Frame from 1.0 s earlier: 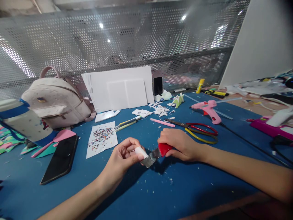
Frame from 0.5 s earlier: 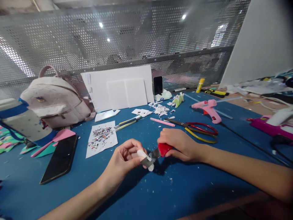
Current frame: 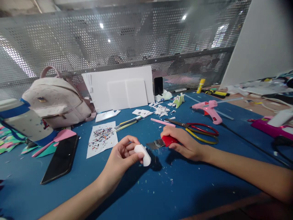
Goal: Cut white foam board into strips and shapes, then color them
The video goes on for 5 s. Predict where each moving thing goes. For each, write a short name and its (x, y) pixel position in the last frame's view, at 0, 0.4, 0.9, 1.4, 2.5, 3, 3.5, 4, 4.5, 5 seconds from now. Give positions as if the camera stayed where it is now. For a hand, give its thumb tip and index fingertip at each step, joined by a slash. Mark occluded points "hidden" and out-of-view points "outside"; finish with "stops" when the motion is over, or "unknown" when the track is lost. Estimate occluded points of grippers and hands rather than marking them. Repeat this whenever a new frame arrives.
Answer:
red and black utility knife: (167, 141) (166, 141) (169, 120) (155, 127) (157, 150) (158, 152) (159, 149) (158, 149) stops
round notched white foam piece: (143, 155) (150, 160) (141, 150) (139, 144) (137, 150) stops
left hand: (144, 152)/(138, 146) (154, 157)/(146, 150) (147, 149)/(143, 147) (142, 145)/(139, 145) (135, 142)/(139, 141) (136, 145)/(140, 149) (136, 146)/(139, 150) (136, 145)/(139, 149) (137, 146)/(141, 149) (137, 147)/(140, 151)
right hand: (171, 147)/(164, 142) (156, 157)/(154, 152) (161, 126)/(162, 126) (149, 134)/(149, 133) (159, 153)/(153, 148) (158, 153)/(154, 147) (158, 148)/(155, 145) (158, 150)/(154, 144) (157, 150)/(153, 145) (156, 149)/(153, 143)

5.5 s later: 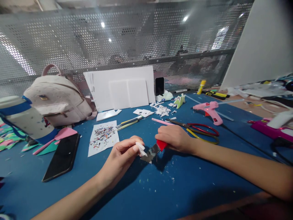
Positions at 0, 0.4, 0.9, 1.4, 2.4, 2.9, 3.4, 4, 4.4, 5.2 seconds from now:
red and black utility knife: (160, 145) (160, 144) (159, 144) (159, 144) (167, 138) (167, 137) (177, 105) (166, 121) (159, 138) (159, 141)
round notched white foam piece: (142, 151) (144, 152) (144, 153) (144, 153) (150, 155) (150, 154) (148, 152) (143, 148) (146, 152) (145, 153)
left hand: (140, 145)/(143, 150) (141, 145)/(145, 151) (142, 145)/(145, 151) (142, 146)/(146, 151) (148, 150)/(147, 149) (148, 149)/(147, 149) (146, 147)/(144, 147) (142, 142)/(141, 140) (144, 146)/(146, 144) (144, 147)/(144, 145)
right hand: (160, 146)/(156, 142) (159, 145)/(157, 141) (159, 144)/(157, 140) (158, 143)/(156, 140) (152, 154)/(158, 146) (152, 149)/(164, 145) (170, 107)/(175, 106) (164, 126)/(161, 128) (159, 145)/(164, 145) (159, 148)/(160, 147)

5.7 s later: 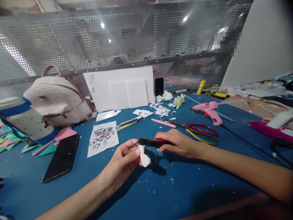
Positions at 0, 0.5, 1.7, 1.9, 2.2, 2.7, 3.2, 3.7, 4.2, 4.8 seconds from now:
left hand: (143, 148)/(144, 150) (142, 148)/(144, 148) (143, 149)/(143, 148) (142, 149)/(142, 146) (143, 151)/(143, 147) (143, 152)/(143, 146) (141, 148)/(141, 144) (146, 149)/(142, 148) (148, 151)/(142, 150) (145, 147)/(140, 146)
right hand: (159, 151)/(158, 149) (159, 150)/(159, 148) (157, 153)/(158, 151) (159, 154)/(159, 151) (158, 156)/(159, 152) (158, 157)/(160, 153) (160, 153)/(161, 151) (149, 154)/(151, 148) (148, 153)/(153, 151) (150, 152)/(155, 148)

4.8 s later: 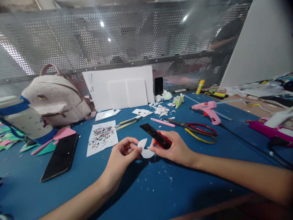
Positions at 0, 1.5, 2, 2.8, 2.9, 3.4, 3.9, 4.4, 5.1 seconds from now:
red and black utility knife: (159, 138) (167, 102) (164, 102) (166, 101) (167, 101) (165, 103) (165, 103) (168, 102) (168, 103)
round notched white foam piece: (145, 150) (139, 143) stops
left hand: (144, 146)/(139, 145) (137, 142)/(135, 141) (139, 142)/(135, 142) (137, 141)/(135, 141) stops
right hand: (149, 151)/(154, 147) (163, 108)/(164, 107) (162, 108)/(163, 105) (161, 107)/(160, 105) (161, 106)/(160, 104) (158, 106)/(157, 105) (159, 106)/(159, 106) (162, 108)/(162, 105) (163, 106)/(163, 103)

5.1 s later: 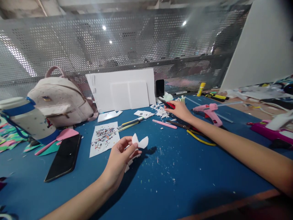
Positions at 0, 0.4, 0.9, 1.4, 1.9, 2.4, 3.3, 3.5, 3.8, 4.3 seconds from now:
red and black utility knife: (169, 105) (166, 105) (171, 128) (166, 140) (158, 141) (155, 127) (172, 135) (172, 134) stops
round notched white foam piece: (140, 143) (149, 156) (157, 159) (157, 158) (158, 161) (154, 143) (157, 140) stops
flat white foam scrap: (141, 113) (141, 113) (141, 113) (141, 113) (141, 113) (141, 113) (144, 112) (144, 110) stops
left hand: (140, 142)/(137, 142) (147, 151)/(150, 146) (153, 155)/(158, 152) (129, 171)/(126, 144) (126, 163)/(126, 142) (134, 160)/(135, 142) (148, 112)/(149, 109) (150, 111)/(151, 107) (150, 111)/(151, 105) (147, 109)/(147, 105)
right hand: (165, 108)/(165, 105) (161, 109)/(158, 101) (165, 128)/(152, 116) (169, 158)/(162, 154) (163, 159)/(157, 155) (156, 140)/(152, 139) (172, 130)/(164, 131) (173, 128)/(165, 129) stops

